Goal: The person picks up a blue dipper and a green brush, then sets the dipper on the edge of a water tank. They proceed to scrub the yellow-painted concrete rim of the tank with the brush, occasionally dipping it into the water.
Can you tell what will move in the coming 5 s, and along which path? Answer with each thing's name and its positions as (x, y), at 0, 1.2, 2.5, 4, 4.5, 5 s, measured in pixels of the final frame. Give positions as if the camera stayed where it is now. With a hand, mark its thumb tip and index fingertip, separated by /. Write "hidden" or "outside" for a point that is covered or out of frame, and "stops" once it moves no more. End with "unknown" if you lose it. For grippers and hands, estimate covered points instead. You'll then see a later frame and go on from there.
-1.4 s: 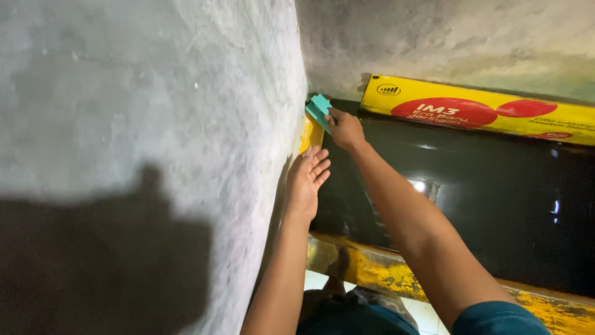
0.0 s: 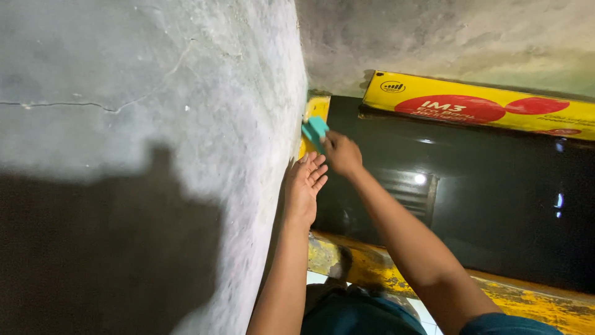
teal scrub brush with green bristles: (315, 133) (334, 151) (336, 134) (337, 126) (337, 153) (339, 122)
left hand: (305, 159)/(315, 153) (308, 168)/(319, 162) (314, 173)/(322, 167) (319, 173)/(328, 167) (322, 175)/(331, 169) (319, 178)/(327, 171)
right hand: (323, 140)/(325, 134) (345, 149)/(335, 151) (346, 130)/(340, 135) (347, 122)/(341, 128) (346, 154)/(338, 159) (351, 114)/(345, 120)

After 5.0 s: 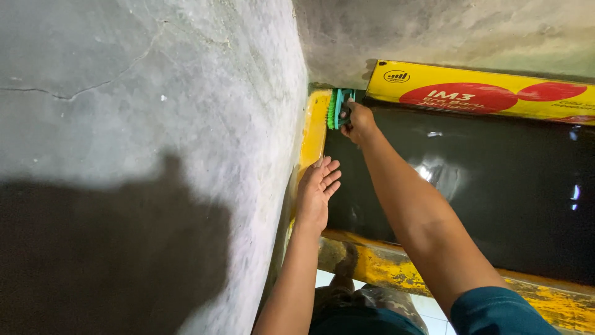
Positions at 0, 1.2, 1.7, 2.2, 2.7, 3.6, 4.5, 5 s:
teal scrub brush with green bristles: (339, 108) (330, 182) (337, 151) (329, 198) (337, 139) (324, 170) (312, 209) (314, 178)
left hand: (320, 165)/(329, 159) (307, 205)/(314, 198) (302, 221)/(310, 212) (317, 225)/(324, 216) (307, 238)/(312, 226) (314, 240)/(319, 230) (313, 246)/(318, 235) (315, 248)/(319, 237)
right hand: (351, 99)/(344, 105) (337, 185)/(329, 185) (344, 149)/(338, 153) (333, 204)/(328, 203) (341, 146)/(338, 148) (333, 181)/(331, 183) (324, 215)/(322, 207) (332, 176)/(324, 173)

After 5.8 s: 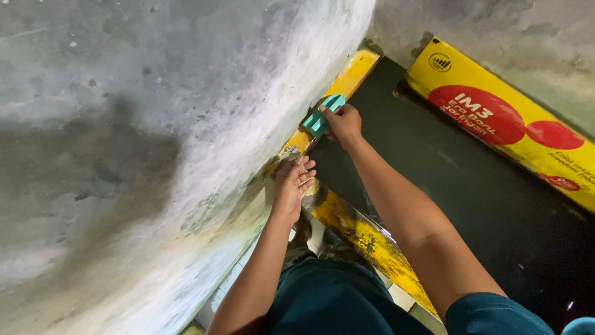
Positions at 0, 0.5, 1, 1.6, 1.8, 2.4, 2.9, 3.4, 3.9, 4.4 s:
teal scrub brush with green bristles: (323, 115) (357, 100) (309, 140) (341, 104) (319, 123) (313, 133) (301, 157) (319, 180) (303, 169) (314, 176)
left hand: (300, 160)/(308, 158) (299, 160)/(305, 158) (286, 169)/(294, 163) (281, 176)/(289, 173) (277, 178)/(285, 177) (281, 182)/(289, 181) (280, 191)/(287, 185) (287, 191)/(295, 186) (279, 193)/(286, 186) (283, 187)/(290, 185)
right hand: (321, 107)/(334, 116) (356, 108)/(364, 109) (314, 150)/(316, 145) (343, 112)/(344, 111) (325, 129)/(325, 125) (318, 137)/(319, 132) (308, 157)/(309, 153) (324, 177)/(322, 171) (306, 162)/(301, 155) (318, 169)/(319, 164)

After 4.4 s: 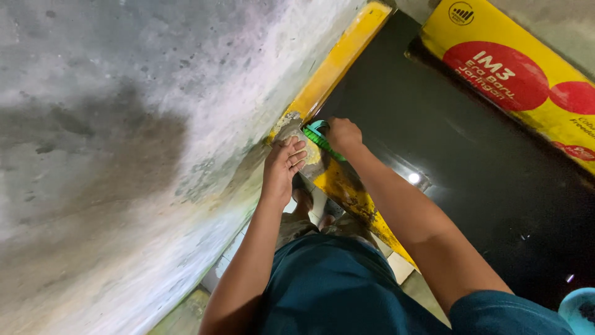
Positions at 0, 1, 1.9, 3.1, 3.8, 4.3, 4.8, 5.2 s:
teal scrub brush with green bristles: (321, 139) (319, 138) (343, 162) (371, 190) (337, 163) (382, 201) (335, 167) (375, 199)
left hand: (289, 143)/(296, 142) (283, 142)/(290, 139) (301, 133)/(309, 129) (330, 128)/(335, 130) (324, 126)/(331, 126) (337, 126)/(342, 129) (333, 124)/(338, 127) (345, 132)/(350, 136)
right hand: (325, 130)/(326, 126) (329, 133)/(330, 128) (353, 154)/(353, 154) (372, 177)/(381, 178) (342, 150)/(343, 149) (382, 189)/(395, 190) (339, 152)/(343, 155) (374, 189)/(387, 188)

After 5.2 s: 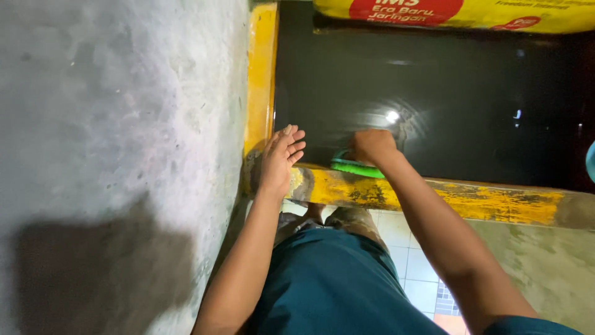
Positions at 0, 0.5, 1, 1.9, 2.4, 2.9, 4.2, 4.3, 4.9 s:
teal scrub brush with green bristles: (355, 166) (326, 167) (390, 170) (379, 167) (413, 171) (384, 167) (419, 175) (436, 178) (394, 172)
left hand: (288, 130)/(296, 128) (299, 131)/(306, 129) (327, 136)/(331, 134) (341, 133)/(344, 133) (359, 134)/(362, 134) (365, 133)/(368, 133) (391, 140)/(392, 140) stops
right hand: (348, 158)/(359, 149) (327, 153)/(331, 149) (382, 160)/(397, 156) (379, 154)/(387, 149) (416, 158)/(420, 152) (383, 153)/(389, 149) (420, 163)/(427, 160) (438, 166)/(447, 163) (392, 158)/(399, 154)

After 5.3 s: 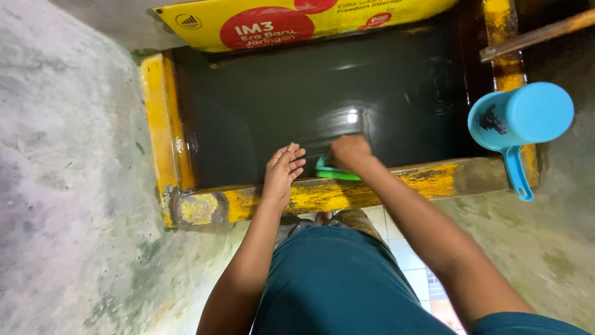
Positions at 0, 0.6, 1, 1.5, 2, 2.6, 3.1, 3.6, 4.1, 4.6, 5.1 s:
teal scrub brush with green bristles: (336, 171) (334, 170) (337, 171) (393, 163) (346, 170) (425, 157) (371, 168) (444, 158) (412, 161) (436, 156) (428, 160)
left hand: (291, 147)/(298, 146) (295, 148)/(301, 147) (298, 142)/(305, 143) (319, 144)/(325, 144) (317, 145)/(322, 146) (345, 147)/(350, 149) (343, 144)/(348, 146) (363, 144)/(367, 146) (368, 144)/(372, 146) (373, 142)/(377, 144) (382, 136)/(384, 139)
right hand: (335, 159)/(342, 155) (328, 165)/(338, 153) (328, 167)/(340, 153) (380, 157)/(398, 149) (342, 164)/(352, 154) (436, 139)/(436, 140) (374, 153)/(375, 151) (451, 136)/(451, 138) (410, 145)/(411, 141) (440, 134)/(439, 135) (439, 143)/(435, 140)

